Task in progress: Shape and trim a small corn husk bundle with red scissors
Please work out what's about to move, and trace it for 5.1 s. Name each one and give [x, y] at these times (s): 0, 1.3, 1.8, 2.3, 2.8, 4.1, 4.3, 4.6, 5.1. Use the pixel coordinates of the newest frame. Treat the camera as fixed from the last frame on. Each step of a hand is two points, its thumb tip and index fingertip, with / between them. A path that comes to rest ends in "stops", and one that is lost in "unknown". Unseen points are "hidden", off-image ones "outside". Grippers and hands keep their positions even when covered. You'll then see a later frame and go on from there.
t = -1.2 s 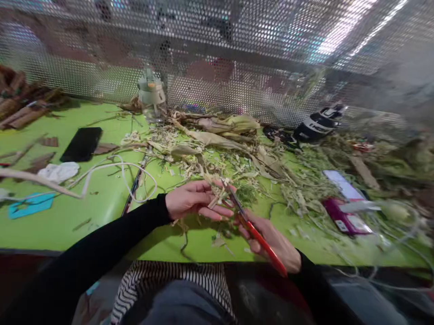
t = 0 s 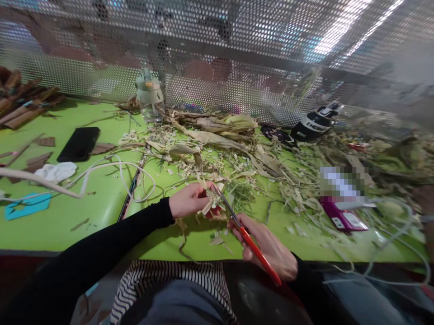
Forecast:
scissors with red and yellow handles: [241, 229] [231, 169] [229, 170] [250, 169] [243, 172] [231, 183] [243, 175] [242, 176] [235, 180]
small corn husk bundle: [211, 200] [208, 179] [210, 179] [212, 179] [213, 184] [214, 192] [217, 185] stops
left hand: [226, 205]/[216, 199] [210, 180]/[210, 175] [226, 241]/[219, 227] [214, 173]/[209, 170] [218, 184]/[212, 182] [219, 198]/[214, 191] [219, 190]/[212, 181] [217, 186]/[211, 179] [221, 188]/[219, 185]
right hand: [236, 248]/[233, 233] [209, 179]/[218, 175] [215, 173]/[225, 169] [228, 178]/[231, 172] [220, 181]/[228, 175] [216, 189]/[224, 180] [223, 183]/[227, 177] [222, 184]/[227, 177] [218, 185]/[227, 178]

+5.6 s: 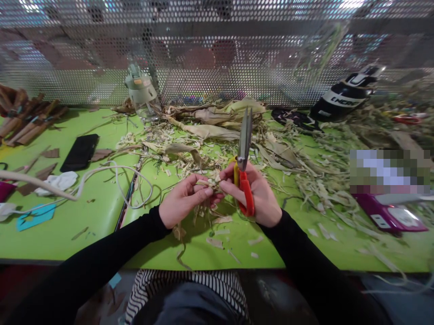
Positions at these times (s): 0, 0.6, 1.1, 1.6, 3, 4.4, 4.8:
scissors with red and yellow handles: [242, 170] [239, 168] [237, 167] [236, 171] [231, 176] [233, 177] [226, 178]
small corn husk bundle: [213, 185] [214, 188] [209, 183] [208, 180] [206, 191] stops
left hand: [215, 188]/[209, 184] [216, 191]/[211, 192] [210, 185]/[202, 176] [214, 192]/[210, 174] [208, 187]/[204, 187] stops
right hand: [219, 182]/[226, 174] [218, 184]/[222, 177] [217, 181]/[225, 172] [217, 183]/[225, 173] [213, 188]/[219, 181] [212, 193]/[217, 183] [208, 193]/[214, 184]

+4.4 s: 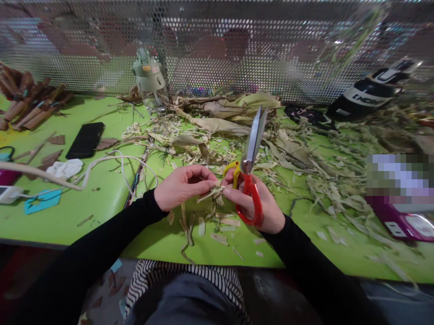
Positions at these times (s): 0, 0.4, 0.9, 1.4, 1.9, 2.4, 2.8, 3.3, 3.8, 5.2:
scissors with red and yellow handles: [245, 174] [238, 174] [239, 178] [236, 186] [233, 188] [240, 173] [228, 175] stops
small corn husk bundle: [216, 190] [216, 190] [221, 187] [216, 190] [214, 191] [215, 191] [216, 191] [216, 191] [217, 191] [228, 191]
left hand: [221, 183]/[214, 184] [217, 181]/[212, 182] [219, 185]/[213, 180] [215, 184]/[210, 186] [215, 184]/[211, 185] [214, 185]/[211, 183] [215, 185]/[213, 174] [220, 183]/[206, 169] [217, 181]/[206, 169] [225, 195]/[221, 177]
right hand: [222, 189]/[227, 179] [217, 189]/[223, 180] [216, 188]/[228, 177] [213, 194]/[225, 181] [211, 198]/[223, 183] [231, 184]/[240, 184] [234, 178]/[233, 172] [222, 187]/[217, 186] [222, 187]/[222, 188] [237, 189]/[230, 184]

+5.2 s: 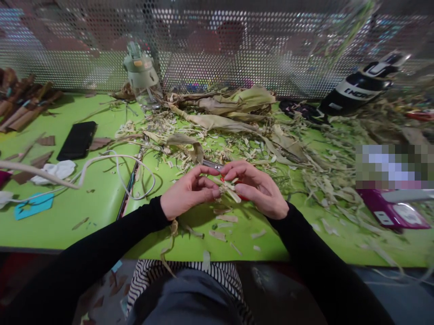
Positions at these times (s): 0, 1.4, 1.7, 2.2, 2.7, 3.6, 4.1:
left hand: [223, 192]/[218, 174] [222, 189]/[221, 184] [219, 188]/[217, 189] [219, 189]/[215, 189] [215, 188]/[216, 188] [227, 190]/[221, 171] [227, 190]/[225, 177]
right hand: [234, 186]/[227, 181] [227, 187]/[226, 183] [223, 190]/[218, 183] [223, 188]/[222, 188] [225, 187]/[223, 191] [235, 191]/[226, 181] [233, 180]/[226, 181]

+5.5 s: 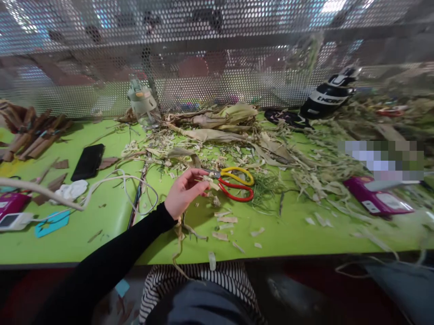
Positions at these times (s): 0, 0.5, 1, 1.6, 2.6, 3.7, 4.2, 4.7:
scissors with red and yellow handles: [224, 180] [224, 180] [224, 180] [245, 158] [236, 183] [244, 189] [246, 196] [247, 197]
small corn husk bundle: [210, 183] [210, 184] [209, 183] [203, 173] [200, 175] [207, 183] [209, 192] [208, 193]
left hand: [209, 182]/[206, 175] [210, 183]/[207, 176] [209, 182]/[207, 174] [204, 175]/[199, 170] [206, 179]/[202, 173] [209, 190]/[204, 169] [208, 202]/[210, 170] [208, 204]/[210, 170]

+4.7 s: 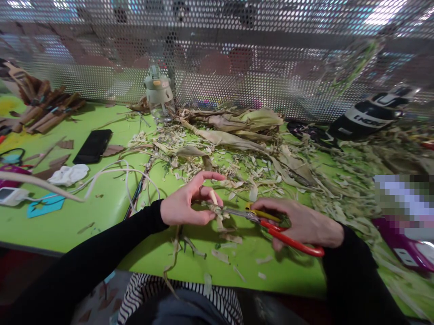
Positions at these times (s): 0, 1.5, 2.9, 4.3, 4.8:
scissors with red and yellow handles: [259, 218] [253, 218] [248, 224] [271, 205] [249, 218]
small corn husk bundle: [216, 207] [216, 208] [213, 214] [203, 180] [211, 179]
left hand: [213, 219]/[222, 180] [214, 220]/[223, 179] [208, 224]/[226, 180] [208, 184]/[205, 175] [209, 188]/[202, 179]
right hand: [265, 242]/[249, 214] [256, 247]/[240, 205] [250, 253]/[236, 206] [294, 239]/[245, 209] [236, 222]/[223, 222]

